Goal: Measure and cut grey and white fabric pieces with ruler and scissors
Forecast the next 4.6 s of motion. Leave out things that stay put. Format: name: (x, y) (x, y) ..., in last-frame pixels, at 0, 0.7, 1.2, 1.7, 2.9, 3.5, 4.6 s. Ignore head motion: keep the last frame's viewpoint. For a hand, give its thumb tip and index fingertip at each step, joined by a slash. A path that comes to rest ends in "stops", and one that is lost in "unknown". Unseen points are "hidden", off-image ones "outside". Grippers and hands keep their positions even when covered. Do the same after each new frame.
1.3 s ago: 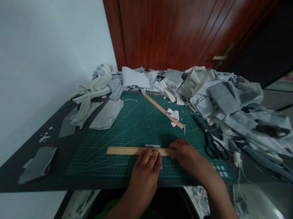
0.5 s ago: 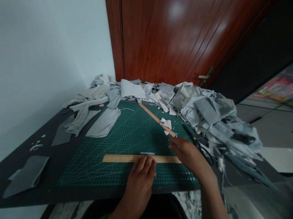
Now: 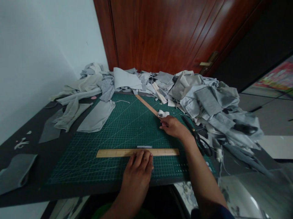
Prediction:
pink tailor's chalk: hidden hidden (154, 123) (155, 122) (140, 145) (141, 147) (142, 148)
right hand: (161, 127)/(160, 125) (164, 124)/(160, 124) (154, 119)/(154, 123) (155, 123)/(153, 121) (140, 145)/(139, 147) (141, 147)/(139, 152) (141, 148)/(138, 153)

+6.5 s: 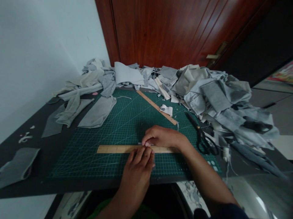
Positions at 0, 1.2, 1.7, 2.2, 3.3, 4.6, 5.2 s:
light wooden ruler: (139, 149) (139, 149) (139, 149) (139, 149) (139, 149) (138, 149) (145, 120)
pink tailor's chalk: (147, 144) (151, 144) (151, 142) (147, 145) (139, 146) (155, 123) (155, 123)
small folded grey fabric piece: (140, 144) (143, 144) (145, 144) (140, 144) hidden (146, 152) (146, 149)
left hand: (152, 162)/(154, 153) (153, 162)/(154, 154) (153, 162)/(155, 153) (152, 162)/(154, 154) (152, 163)/(154, 155) (163, 175)/(156, 163) (154, 172)/(152, 166)
right hand: (146, 144)/(142, 149) (151, 144)/(147, 149) (152, 141)/(148, 146) (146, 144)/(142, 149) (140, 145)/(140, 152) (156, 155)/(155, 147) (147, 135)/(147, 132)

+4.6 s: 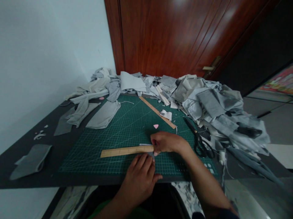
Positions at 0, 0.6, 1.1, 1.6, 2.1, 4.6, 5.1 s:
light wooden ruler: (140, 150) (147, 123) (148, 124) stops
small folded grey fabric piece: (147, 153) (147, 149) (148, 146) (148, 151) stops
large black scissors: (197, 136) (197, 136) (197, 136) (195, 146) (195, 159) (164, 194) (164, 195)
left hand: (162, 174)/(156, 163) (154, 171)/(152, 166) (156, 176)/(157, 153) (150, 169)/(153, 161) (147, 163)/(153, 161) (150, 157)/(153, 148) (150, 156)/(154, 149)
right hand: (156, 156)/(155, 148) (148, 137)/(148, 133) (175, 125)/(175, 120) (191, 164)/(188, 157) (196, 183)/(197, 172) outside/(162, 206) outside/(161, 207)

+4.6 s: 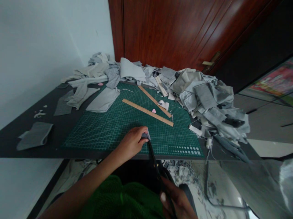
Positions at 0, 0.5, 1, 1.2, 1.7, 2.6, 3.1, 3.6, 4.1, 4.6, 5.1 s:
left hand: (146, 140)/(149, 132) (146, 139)/(150, 132) (146, 138)/(150, 141) (146, 138)/(150, 141) (144, 138)/(149, 134) (144, 139)/(149, 128) stops

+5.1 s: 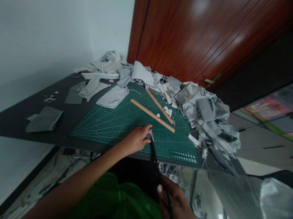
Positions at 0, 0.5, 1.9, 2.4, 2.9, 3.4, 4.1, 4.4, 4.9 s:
right hand: (160, 185)/(157, 174) (159, 180)/(152, 174) (158, 182)/(152, 174) (160, 178)/(158, 165) (158, 178)/(157, 169) (159, 178)/(157, 169) (159, 178)/(157, 169) (159, 180)/(157, 169) (160, 178)/(159, 170)

